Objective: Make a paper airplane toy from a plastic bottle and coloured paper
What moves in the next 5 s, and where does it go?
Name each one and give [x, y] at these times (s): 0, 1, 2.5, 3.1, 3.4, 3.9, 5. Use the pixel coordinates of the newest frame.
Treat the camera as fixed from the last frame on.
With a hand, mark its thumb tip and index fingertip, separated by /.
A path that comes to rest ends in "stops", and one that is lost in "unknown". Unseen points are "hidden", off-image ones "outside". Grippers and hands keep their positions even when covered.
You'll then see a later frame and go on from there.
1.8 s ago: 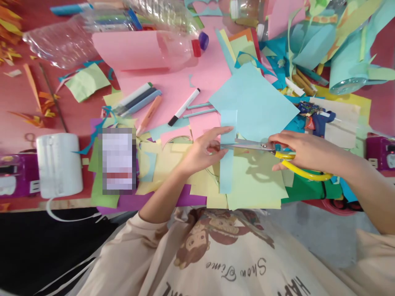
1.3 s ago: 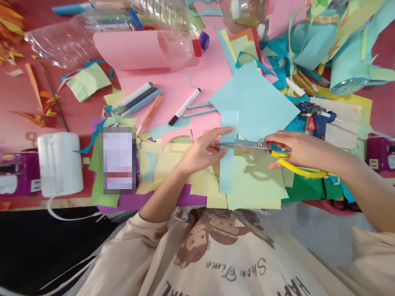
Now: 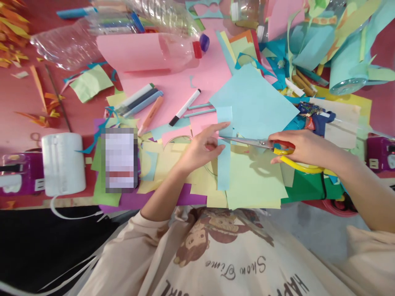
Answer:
scissors with red and yellow handles: [270, 146] [274, 130] stops
light blue paper strip: [224, 151] [231, 161] [236, 140] [234, 140] stops
small light blue paper piece: hidden [223, 123] [224, 139] stops
left hand: [222, 146]/[228, 125] [223, 134]/[226, 109] [219, 150]/[228, 143] [216, 150]/[227, 144] [218, 151]/[229, 144] stops
right hand: [266, 160]/[267, 147] [242, 160]/[225, 149] [242, 148]/[235, 148] [240, 148]/[230, 145] [237, 149]/[227, 143] [238, 149]/[226, 141] [233, 149]/[225, 138]

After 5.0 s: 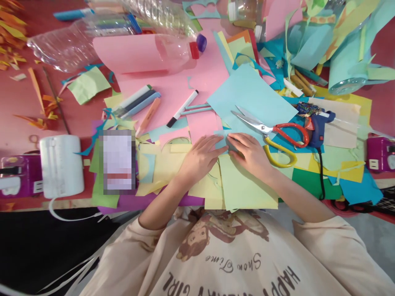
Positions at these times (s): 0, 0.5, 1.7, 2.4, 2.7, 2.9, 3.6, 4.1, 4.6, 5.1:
white marker pen: [184, 108] [184, 108] [184, 108] [184, 108] [190, 99] [190, 100] [233, 93] [255, 104] [272, 97] [269, 97]
black marker cap: [172, 123] [172, 123] [172, 123] [172, 123] [170, 123] [167, 125] [225, 91] [248, 102] [249, 107] [249, 107]
left hand: [215, 152]/[228, 148] [215, 151]/[227, 148] [216, 151]/[226, 149] [217, 151]/[226, 150] [210, 152]/[221, 152] [210, 152]/[218, 155] [214, 152]/[227, 149] [221, 156]/[227, 149] [223, 157]/[228, 149] [221, 154]/[229, 148]
right hand: [231, 150]/[223, 139] [230, 150]/[223, 140] [230, 149]/[224, 139] [237, 141]/[222, 141] [180, 119]/[172, 120] [170, 116]/[167, 120] [228, 96]/[225, 95] [248, 102]/[248, 102] [267, 97]/[263, 84] [256, 116]/[249, 117]

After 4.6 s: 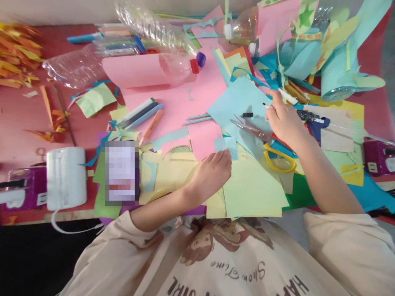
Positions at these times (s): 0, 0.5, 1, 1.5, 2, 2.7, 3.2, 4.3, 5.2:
white marker pen: [269, 106] [265, 107] [249, 144] [256, 140] [254, 138] [250, 144] [248, 146] [250, 144] [254, 143]
right hand: [264, 106]/[260, 94] [254, 124]/[248, 126] [230, 136]/[230, 135] [236, 135]/[238, 139] [237, 135]/[237, 135] [231, 144]/[236, 147] [230, 145]/[233, 149] [232, 141]/[238, 146] [238, 139]/[245, 145]

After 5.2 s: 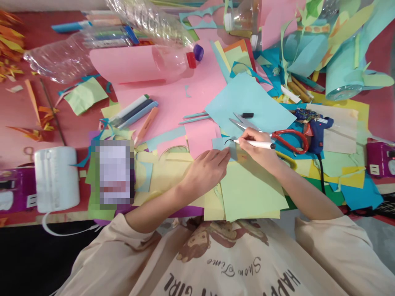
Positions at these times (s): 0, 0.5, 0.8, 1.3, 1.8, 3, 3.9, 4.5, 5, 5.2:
white marker pen: [254, 144] [256, 143] [258, 142] [241, 141] [237, 146] [238, 145] [244, 146] [251, 143] [259, 116] [259, 115]
left hand: [223, 163]/[229, 155] [223, 163]/[229, 155] [223, 163]/[229, 155] [226, 166]/[228, 155] [226, 168]/[229, 156] [225, 166]/[228, 156] [225, 166]/[229, 155] [224, 166]/[228, 155] [227, 158]/[225, 159] [228, 151]/[224, 155]
right hand: [238, 139]/[245, 146] [240, 140]/[248, 146] [242, 139]/[249, 146] [227, 140]/[222, 137] [223, 147]/[225, 150] [224, 144]/[227, 147] [231, 143]/[236, 149] [239, 139]/[244, 147] [250, 121]/[245, 116] [251, 121]/[247, 116]

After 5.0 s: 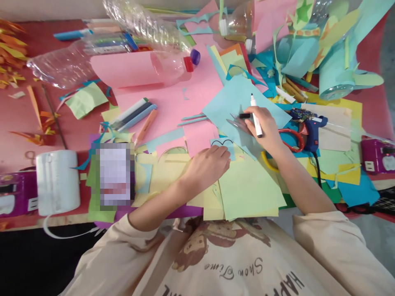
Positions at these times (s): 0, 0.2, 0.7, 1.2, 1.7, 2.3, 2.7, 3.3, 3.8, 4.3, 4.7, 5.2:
white marker pen: [256, 116] [256, 116] [251, 133] [252, 130] [253, 132] [250, 137] [250, 137] [202, 111] [200, 92] stops
black marker cap: [244, 116] [245, 117] [227, 136] [218, 130] [223, 134] [225, 140] [225, 141] [183, 112] [181, 96] stops
light blue paper strip: [230, 148] [230, 148] [230, 148] [230, 148] [230, 148] [230, 148] [230, 148] [230, 148] [228, 149] [229, 149] [229, 156] [220, 152]
left hand: [225, 158]/[224, 159] [226, 151]/[223, 156] [221, 138]/[218, 130] [216, 130]/[210, 130] [221, 136]/[218, 133] [224, 142]/[222, 138] [224, 143]/[223, 139] [185, 111]/[185, 109] [217, 137]/[216, 122] [235, 147]/[238, 152] [235, 156]/[242, 161] [227, 148]/[233, 158]
right hand: [247, 122]/[242, 116] [248, 122]/[244, 116] [232, 141]/[233, 127] [257, 119]/[242, 126] [251, 121]/[244, 132] [241, 131]/[243, 139] [241, 132]/[243, 139] [231, 145]/[229, 139] [233, 141]/[235, 142] [235, 136]/[237, 135] [232, 140]/[237, 148] [268, 138]/[263, 126]

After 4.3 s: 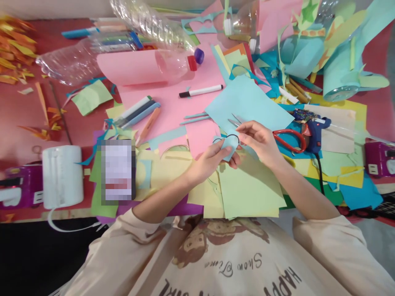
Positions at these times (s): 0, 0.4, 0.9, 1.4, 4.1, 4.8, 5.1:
scissors with red and yellow handles: [276, 136] [276, 136] [276, 136] [267, 138] hidden [255, 175] [257, 175]
light blue paper strip: [230, 147] [230, 154] [222, 148] [221, 146] [224, 152] stops
left hand: [236, 146]/[239, 152] [237, 156]/[243, 161] [229, 147]/[234, 158] [227, 142]/[232, 153] [233, 148]/[229, 171] [233, 148]/[231, 169] [230, 150]/[234, 166]
right hand: [237, 135]/[238, 134] [234, 140]/[238, 147] [270, 138]/[265, 126] [268, 149]/[268, 130] unknown

